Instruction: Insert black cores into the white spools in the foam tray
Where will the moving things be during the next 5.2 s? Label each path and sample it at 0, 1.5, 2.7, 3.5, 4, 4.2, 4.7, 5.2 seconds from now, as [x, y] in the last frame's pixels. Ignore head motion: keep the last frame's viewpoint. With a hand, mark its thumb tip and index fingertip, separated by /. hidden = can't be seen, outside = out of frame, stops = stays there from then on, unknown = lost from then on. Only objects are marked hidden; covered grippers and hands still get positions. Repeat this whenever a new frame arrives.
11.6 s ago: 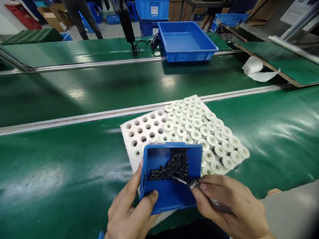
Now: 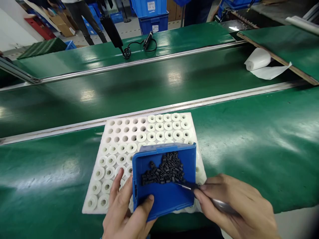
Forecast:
small blue bin of black cores: [164, 181] [162, 183] [120, 166] [132, 166] [143, 179] [143, 181] [146, 185] [148, 186]
metal insertion tool: [200, 191] hidden [205, 228] [182, 218] [167, 212] [165, 210] [159, 205] [158, 200]
left hand: [149, 197]/[150, 197] [153, 205]/[151, 203] [122, 187]/[119, 194] [127, 184]/[121, 189] [130, 195]/[127, 198] [129, 195]/[128, 199] [130, 199]/[130, 202] [129, 199]/[131, 202]

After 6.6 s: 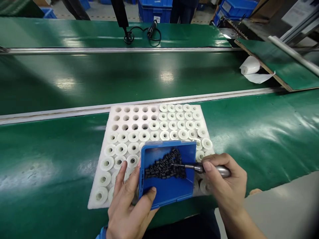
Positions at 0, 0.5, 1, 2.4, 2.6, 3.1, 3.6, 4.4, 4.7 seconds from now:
small blue bin of black cores: [167, 173] [153, 165] [138, 158] [151, 160] [155, 161] [160, 168] [160, 169] stops
metal insertion tool: [201, 168] [224, 177] hidden [213, 179] [205, 180] [197, 166] [194, 169] [195, 169] [199, 171]
small black core: [175, 165] [198, 174] hidden hidden hidden hidden hidden hidden hidden
right hand: [202, 162]/[207, 167] [225, 171]/[230, 179] [192, 162]/[196, 175] [220, 189]/[225, 189] [205, 186]/[207, 186] [198, 172]/[202, 172] [198, 176]/[198, 176] [196, 171]/[197, 176] [201, 175]/[202, 177]

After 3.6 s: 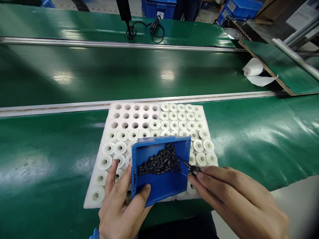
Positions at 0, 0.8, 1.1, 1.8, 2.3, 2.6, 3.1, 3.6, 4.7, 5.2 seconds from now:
small blue bin of black cores: [160, 169] [161, 171] [162, 171] [163, 172] [165, 173] [149, 160] [167, 169] [171, 176] [167, 174] [154, 167]
metal insertion tool: [196, 171] [197, 172] [201, 174] [203, 168] [194, 183] [210, 192] [198, 183] [185, 175] [209, 173] [223, 161]
small black core: hidden hidden hidden hidden hidden hidden hidden hidden [182, 172] [201, 158]
left hand: [145, 187]/[147, 186] [148, 186]/[149, 187] [148, 188]/[148, 188] [148, 189]/[149, 190] [149, 188]/[150, 187] [145, 180]/[137, 188] [154, 183]/[147, 191] [157, 190]/[151, 198] [153, 187]/[149, 193] unknown
right hand: [200, 179]/[201, 179] [199, 173]/[200, 179] [202, 178]/[205, 180] [203, 173]/[207, 174] [196, 184]/[198, 190] [203, 197]/[206, 194] [201, 186]/[204, 191] [187, 178]/[188, 182] [215, 174]/[216, 172] [222, 160]/[227, 162]

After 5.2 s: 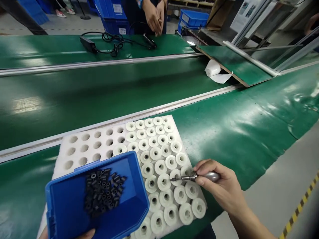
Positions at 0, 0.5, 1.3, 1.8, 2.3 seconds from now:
small blue bin of black cores: [124, 207] [109, 203] [113, 200] [119, 218] [126, 214]
metal insertion tool: [196, 177] hidden hidden outside [131, 236]
right hand: [195, 176]/[200, 176] [172, 188]/[166, 202] unknown

